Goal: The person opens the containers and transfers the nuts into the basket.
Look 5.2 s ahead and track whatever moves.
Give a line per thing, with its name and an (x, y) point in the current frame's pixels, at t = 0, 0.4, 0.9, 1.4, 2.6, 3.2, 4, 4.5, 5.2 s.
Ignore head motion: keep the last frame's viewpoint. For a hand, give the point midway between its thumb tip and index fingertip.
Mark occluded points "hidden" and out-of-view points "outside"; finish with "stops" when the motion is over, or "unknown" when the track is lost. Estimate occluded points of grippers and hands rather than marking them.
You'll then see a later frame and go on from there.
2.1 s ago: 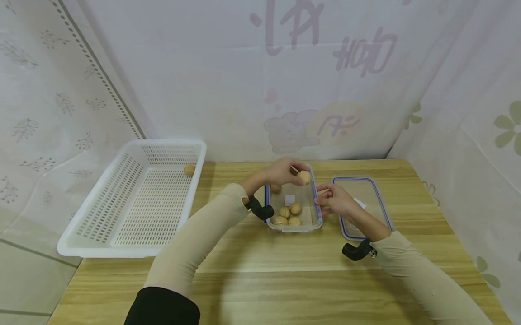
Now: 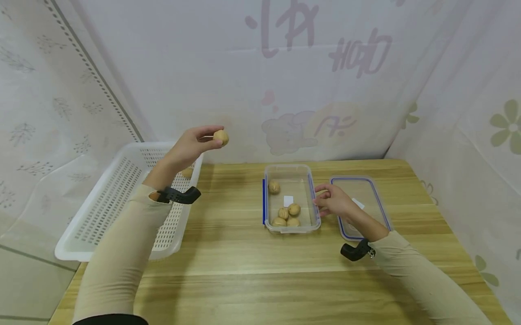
light brown walnut: (221, 137) (200, 137) (182, 142) (175, 151) (174, 172) stops
left hand: (215, 135) (194, 135) (174, 138) (167, 146) (168, 169) (170, 169) (168, 167) (165, 163) (163, 146)

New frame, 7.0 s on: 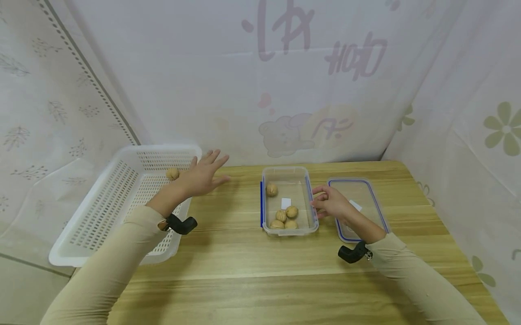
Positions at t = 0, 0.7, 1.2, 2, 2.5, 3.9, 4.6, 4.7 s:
left hand: (222, 167) (252, 174) unknown

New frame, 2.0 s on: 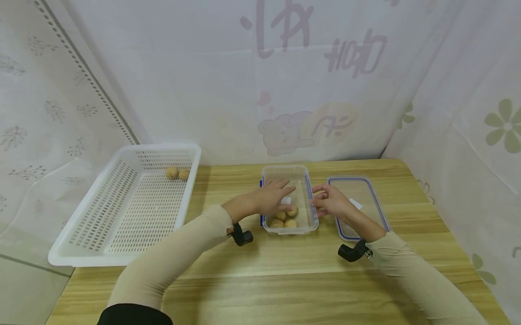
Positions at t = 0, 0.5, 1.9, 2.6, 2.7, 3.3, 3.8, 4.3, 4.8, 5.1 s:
light brown walnut: (292, 211) (292, 211) (294, 212) (295, 209) (295, 206) (296, 200) (292, 187) (284, 172) (262, 157) (246, 151)
left hand: (289, 198) (292, 203) (290, 214) (291, 210) (291, 207) (292, 201) (288, 189) (279, 174) (257, 158) (240, 151)

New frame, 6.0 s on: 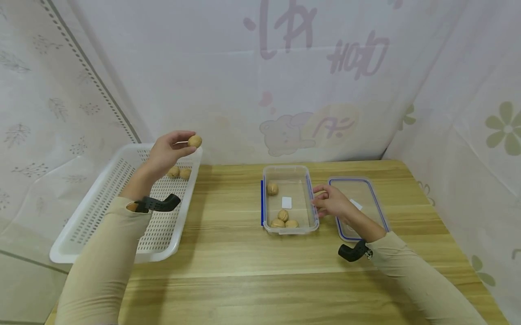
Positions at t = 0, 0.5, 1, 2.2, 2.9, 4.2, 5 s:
light brown walnut: (195, 142) (166, 144) (159, 154) (161, 173) stops
left hand: (188, 141) (159, 143) (150, 151) (153, 172) (153, 171) (139, 145) (155, 134)

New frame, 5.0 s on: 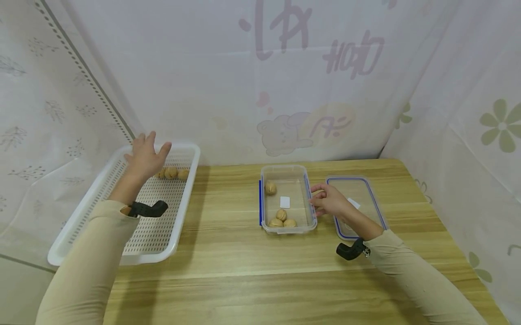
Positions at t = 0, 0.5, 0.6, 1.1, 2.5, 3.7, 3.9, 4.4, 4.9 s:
left hand: (152, 135) (177, 138) (182, 139) (208, 144) (278, 176) (281, 208) (281, 210) (281, 215) (280, 216)

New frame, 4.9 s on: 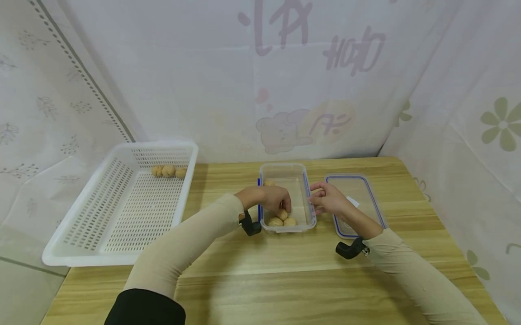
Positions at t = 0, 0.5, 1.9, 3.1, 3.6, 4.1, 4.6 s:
light brown walnut: (282, 214) (283, 215) (286, 201) (267, 166) (241, 152) (206, 140) (177, 137)
left hand: (279, 215) (278, 217) (282, 203) (262, 166) (235, 151) (198, 139) (169, 136)

